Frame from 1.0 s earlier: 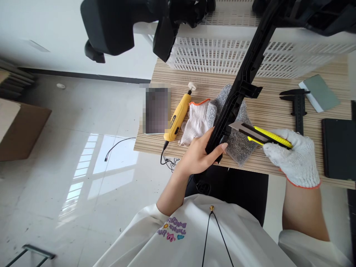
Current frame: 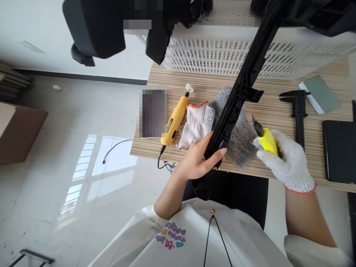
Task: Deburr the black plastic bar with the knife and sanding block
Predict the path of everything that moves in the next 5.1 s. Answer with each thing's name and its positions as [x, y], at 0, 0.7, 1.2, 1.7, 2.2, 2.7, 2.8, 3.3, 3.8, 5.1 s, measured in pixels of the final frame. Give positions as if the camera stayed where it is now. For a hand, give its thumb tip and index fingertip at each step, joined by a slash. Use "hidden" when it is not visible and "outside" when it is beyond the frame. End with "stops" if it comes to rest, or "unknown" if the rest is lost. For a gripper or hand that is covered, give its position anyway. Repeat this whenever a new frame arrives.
yellow utility knife: [266, 139] [250, 143] [250, 142] [251, 141] [249, 141] stops
left hand: [227, 152]/[219, 152] [222, 144]/[219, 153] stops
right hand: [253, 148]/[256, 141] [244, 150]/[255, 155] [247, 147]/[261, 154] [250, 147]/[260, 154] [245, 147]/[261, 152] [244, 151]/[256, 148] [243, 152]/[255, 147] stops

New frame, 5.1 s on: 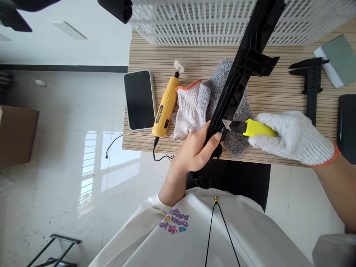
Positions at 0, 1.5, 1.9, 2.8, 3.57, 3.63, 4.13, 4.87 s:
long black plastic bar: [245, 61] [243, 60] [246, 62] [245, 61] [247, 59] [247, 60] [228, 56] [236, 60]
yellow utility knife: [253, 128] [251, 129] [252, 130] [252, 131] [278, 111] [276, 113] [265, 124] [268, 129]
left hand: [221, 134]/[217, 139] [220, 131]/[217, 138] [221, 132]/[216, 141] [221, 133]/[216, 141] [221, 133]/[217, 142] [222, 133]/[216, 142] [218, 136]/[219, 138] [219, 137]/[223, 134]
right hand: [246, 138]/[257, 133] [243, 140]/[256, 128] [248, 141]/[259, 133] [243, 143]/[259, 134] [261, 122]/[275, 116] [262, 122]/[281, 113] [243, 116]/[239, 107] [226, 118]/[225, 125]

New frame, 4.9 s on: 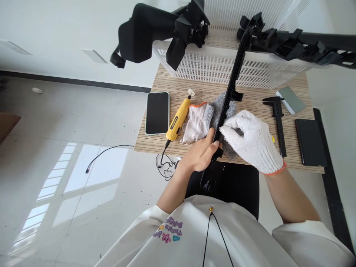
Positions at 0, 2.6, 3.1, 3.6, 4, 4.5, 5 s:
yellow utility knife: [251, 134] [249, 130] [254, 127] [258, 131] [250, 134] [247, 134] [246, 134]
right hand: [225, 126]/[223, 132] [260, 125]/[266, 115] [253, 134]/[258, 120] [252, 138]/[251, 129] [249, 137]/[249, 141] [247, 138]/[252, 145] [245, 136]/[257, 147]

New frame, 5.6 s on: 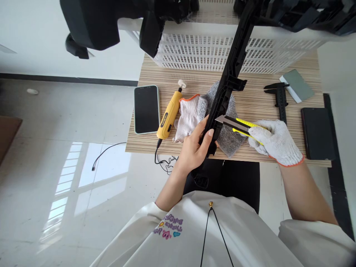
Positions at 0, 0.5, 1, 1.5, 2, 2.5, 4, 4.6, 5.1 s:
long black plastic bar: [229, 81] [228, 81] [230, 82] [231, 82] [217, 79] [220, 80] [221, 83] [215, 81] [217, 81]
yellow utility knife: [245, 128] [244, 128] [244, 129] [245, 128] [257, 122] [277, 125] [239, 125] stops
left hand: [211, 132]/[213, 115] [211, 132]/[212, 115] [213, 133]/[214, 116] [212, 133]/[213, 116] [207, 129]/[209, 123] [209, 130]/[207, 127] [211, 130]/[202, 138] [207, 128]/[197, 133] [207, 127]/[205, 126]
right hand: [244, 130]/[257, 142] [242, 130]/[258, 142] [243, 130]/[257, 142] [246, 127]/[247, 139] [254, 127]/[256, 123] [264, 133]/[268, 112] [237, 132]/[236, 126] [240, 129]/[239, 127] [237, 130]/[236, 126]

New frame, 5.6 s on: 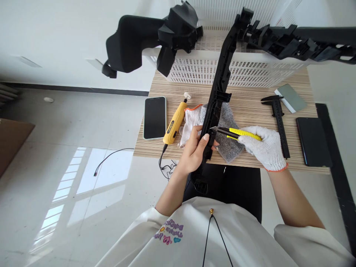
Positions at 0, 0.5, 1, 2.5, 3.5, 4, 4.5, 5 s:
long black plastic bar: [219, 94] [219, 94] [219, 95] [232, 78] [230, 78] [237, 81] [229, 77] [218, 75]
yellow utility knife: [238, 133] [238, 134] [237, 135] hidden [246, 129] [237, 132] [237, 142] [241, 130]
left hand: [209, 134]/[208, 133] [209, 134]/[207, 133] [210, 134]/[207, 134] [218, 145]/[217, 132] [216, 145]/[213, 126] [212, 143]/[215, 124] [205, 145]/[214, 125] [206, 142]/[212, 126]

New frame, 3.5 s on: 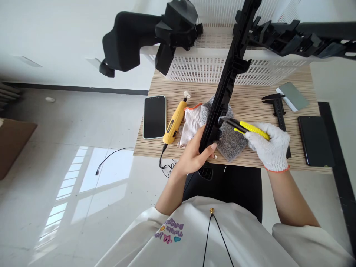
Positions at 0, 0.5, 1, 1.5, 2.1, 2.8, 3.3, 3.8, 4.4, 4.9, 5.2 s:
long black plastic bar: [230, 76] [238, 79] [229, 75] [217, 73] [220, 74] [226, 74] [230, 74] [221, 72] [221, 72] [219, 70] [213, 70]
yellow utility knife: [247, 128] [238, 131] [238, 141] [242, 129] [234, 136] [237, 132] [238, 131] [235, 129] [234, 133] [234, 130] [237, 133]
left hand: [216, 144]/[213, 125] [212, 143]/[215, 123] [205, 145]/[214, 124] [206, 141]/[212, 125] [207, 140]/[208, 117] [206, 140]/[207, 116] [206, 139]/[208, 117] [203, 138]/[205, 120] [217, 153]/[210, 118] [215, 147]/[205, 112] [221, 156]/[201, 111]
right hand: [244, 132]/[244, 127] [238, 136]/[239, 127] [236, 143]/[238, 133] [239, 135]/[244, 125] [233, 141]/[235, 131] [235, 138]/[238, 128] [234, 138]/[237, 127] [231, 139]/[233, 127] [234, 138]/[235, 126] [235, 137]/[236, 126] [236, 139]/[238, 128]

